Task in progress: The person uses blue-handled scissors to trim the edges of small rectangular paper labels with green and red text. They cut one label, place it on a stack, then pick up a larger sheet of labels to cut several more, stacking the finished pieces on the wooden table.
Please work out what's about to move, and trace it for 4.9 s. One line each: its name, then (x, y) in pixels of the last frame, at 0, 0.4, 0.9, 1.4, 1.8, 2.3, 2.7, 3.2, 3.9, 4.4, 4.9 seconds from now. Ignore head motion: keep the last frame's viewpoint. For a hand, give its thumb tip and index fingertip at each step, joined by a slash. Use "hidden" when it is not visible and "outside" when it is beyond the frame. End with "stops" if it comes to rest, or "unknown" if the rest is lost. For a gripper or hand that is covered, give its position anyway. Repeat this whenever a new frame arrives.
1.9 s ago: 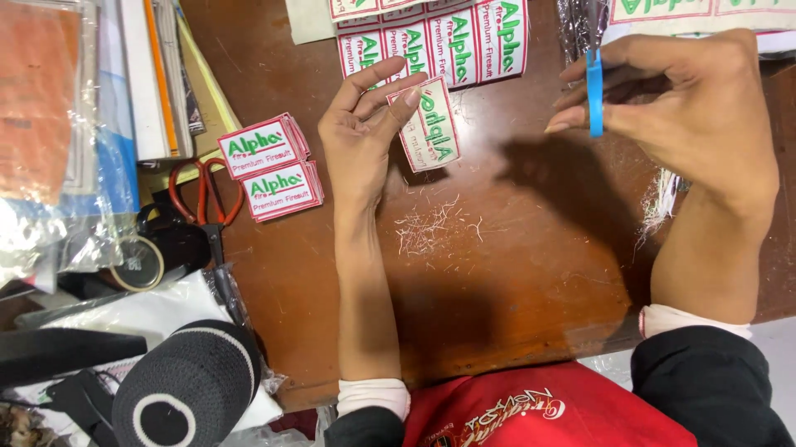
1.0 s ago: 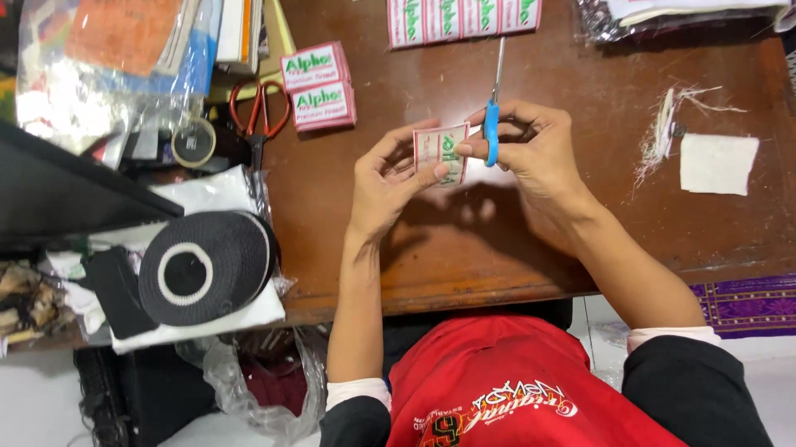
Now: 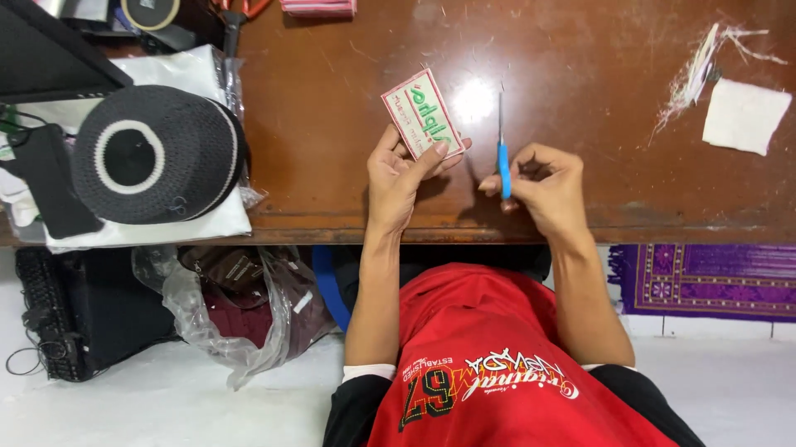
embroidered Alpha label with red border: (423, 119) (425, 130) (430, 25) (395, 10) (426, 8) (424, 20) stops
blue-handled scissors: (501, 144) (471, 189) (488, 113) (483, 48) (483, 75) (479, 80) (480, 77) stops
left hand: (450, 143)/(431, 121) (449, 157)/(431, 137) (450, 22)/(434, 16) outside (452, 25)/(428, 3) (451, 33)/(424, 20) stops
right hand: (480, 182)/(507, 175) (454, 226)/(465, 191) (462, 158)/(474, 118) (460, 95)/(474, 61) (466, 121)/(471, 94) (463, 129)/(470, 100) (463, 128)/(471, 97) stops

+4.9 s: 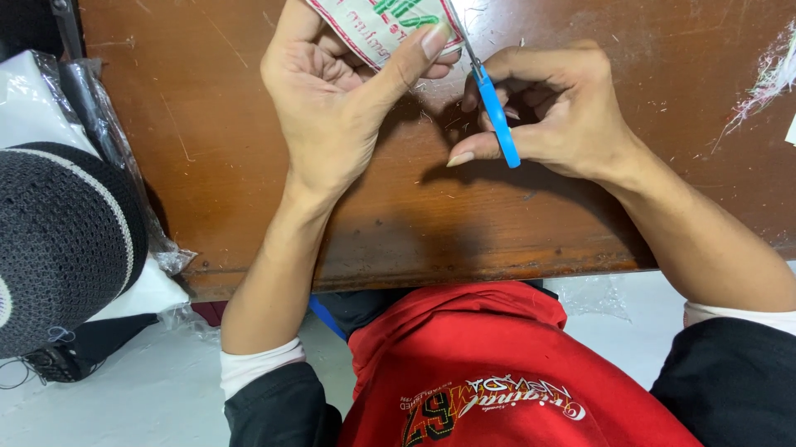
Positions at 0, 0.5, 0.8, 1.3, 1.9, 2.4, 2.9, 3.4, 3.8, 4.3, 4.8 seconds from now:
left hand: (437, 42)/(383, 15) (435, 42)/(385, 15) (438, 45)/(390, 10) (440, 49)/(390, 12) (443, 51)/(390, 13) (449, 52)/(394, 8) (429, 41)/(398, 13) (438, 45)/(402, 14) (437, 42)/(404, 12) (441, 47)/(406, 12) (444, 53)/(412, 15)
right hand: (457, 168)/(469, 106) (455, 166)/(475, 109) (451, 159)/(476, 109) (452, 164)/(476, 110) (451, 162)/(475, 109) (450, 157)/(462, 99) (449, 158)/(484, 112) (449, 166)/(468, 114) (449, 161)/(483, 118) (446, 162)/(480, 118) (448, 162)/(448, 100)

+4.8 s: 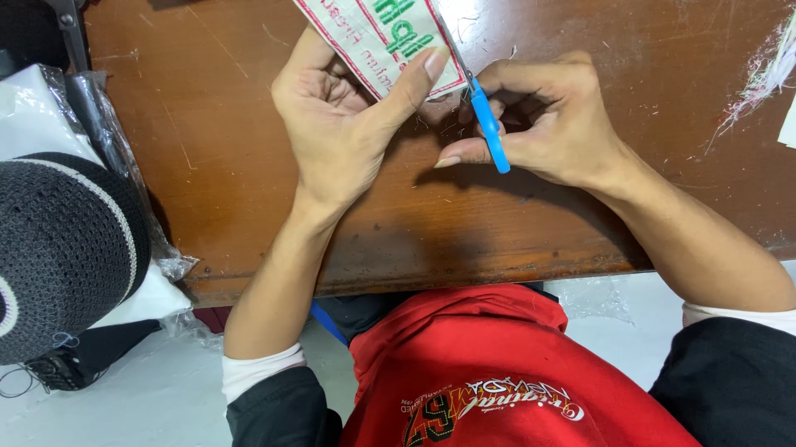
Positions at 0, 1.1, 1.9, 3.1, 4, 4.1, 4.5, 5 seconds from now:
embroidered Alpha label with red border: (377, 31) (376, 37) (382, 41) (384, 51) (389, 56) stops
left hand: (437, 62)/(404, 25) (425, 53)/(418, 52) (428, 55)/(424, 46) (425, 54)/(420, 58) (429, 57)/(423, 55) (426, 55)/(425, 60) (432, 60)/(429, 68) (430, 61)/(422, 63)
right hand: (443, 166)/(443, 106) (445, 174)/(440, 108) (444, 168)/(450, 111) (443, 167)/(457, 114) (442, 162)/(466, 119) (440, 163)/(463, 116) (443, 164)/(461, 115) (440, 164)/(472, 121)

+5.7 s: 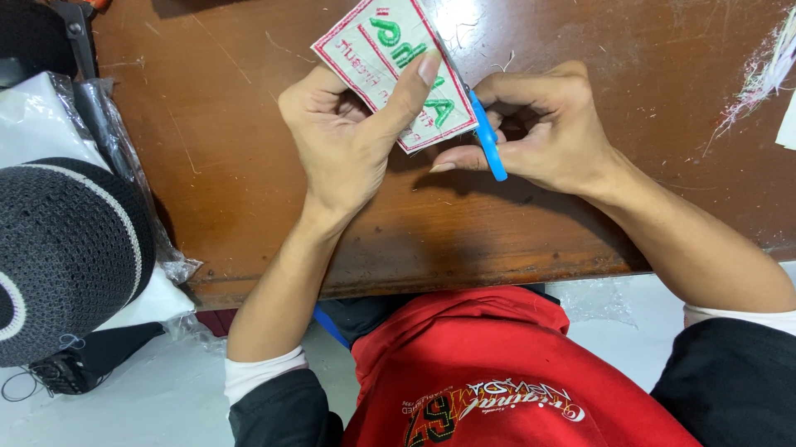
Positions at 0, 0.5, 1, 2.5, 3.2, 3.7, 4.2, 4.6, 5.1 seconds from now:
embroidered Alpha label with red border: (396, 75) (399, 77) (399, 77) (403, 85) (406, 88) stops
left hand: (431, 65)/(424, 76) (433, 69)/(427, 87) (434, 67)/(427, 86) (431, 65)/(419, 101) (434, 71)/(425, 97) (435, 70)/(426, 95) (439, 74)/(426, 100) (439, 73)/(430, 98) (426, 62)/(404, 106)
right hand: (443, 174)/(464, 127) (442, 176)/(463, 131) (442, 174)/(469, 129) (439, 176)/(465, 133) (440, 154)/(465, 132) (452, 144)/(461, 128) (456, 142)/(469, 130) (452, 141)/(468, 128) (448, 145)/(463, 128)

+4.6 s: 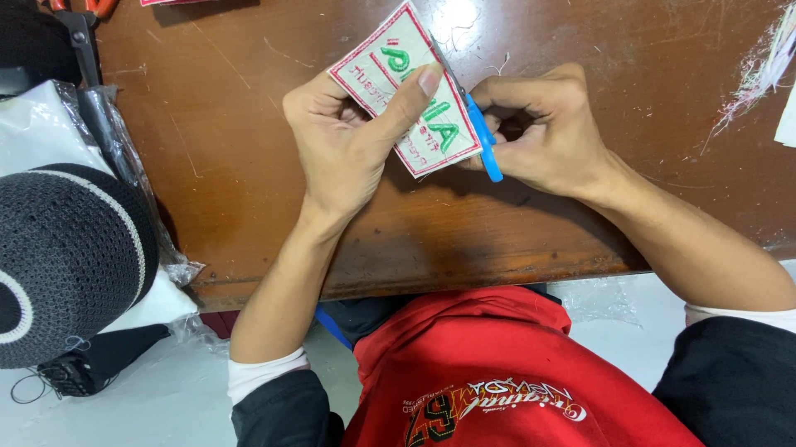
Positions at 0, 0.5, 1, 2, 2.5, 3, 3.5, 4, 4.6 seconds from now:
embroidered Alpha label with red border: (405, 93) (403, 95) (407, 97) (411, 103) (410, 104) (414, 105) (411, 105) (415, 115) (420, 120)
left hand: (432, 76)/(424, 101) (419, 66)/(399, 109) (424, 70)/(404, 110) (429, 75)/(411, 110) (429, 75)/(408, 109) (433, 76)/(410, 112) (416, 67)/(409, 71) (420, 72)/(413, 83) (427, 76)/(423, 88)

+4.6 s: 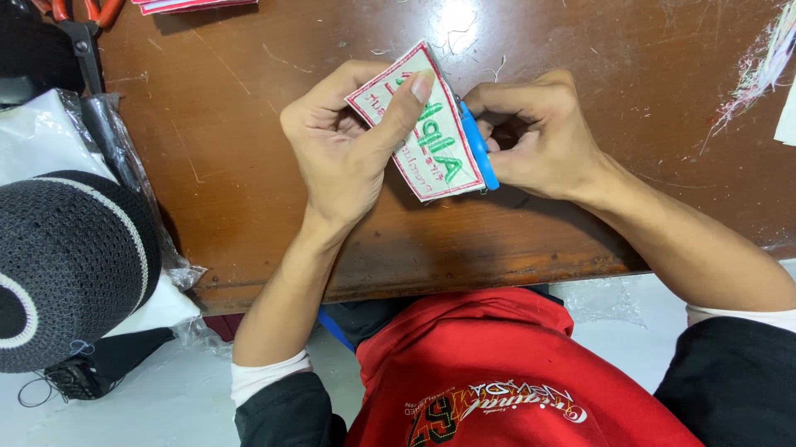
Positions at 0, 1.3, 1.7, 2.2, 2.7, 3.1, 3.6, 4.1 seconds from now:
embroidered Alpha label with red border: (417, 124) (419, 124) (419, 132) (423, 133) (426, 136) (427, 139) (429, 142) (424, 133)
blue-handled scissors: (463, 107) (462, 105) (460, 107) (462, 107) (462, 105) (463, 106) (464, 105) (465, 90)
left hand: (422, 81)/(419, 92) (426, 82)/(418, 85) (413, 78)/(410, 72) (419, 80)/(414, 77) (420, 83)/(418, 80) (425, 85)/(423, 82) (429, 88)/(427, 85) (419, 82)/(417, 79)

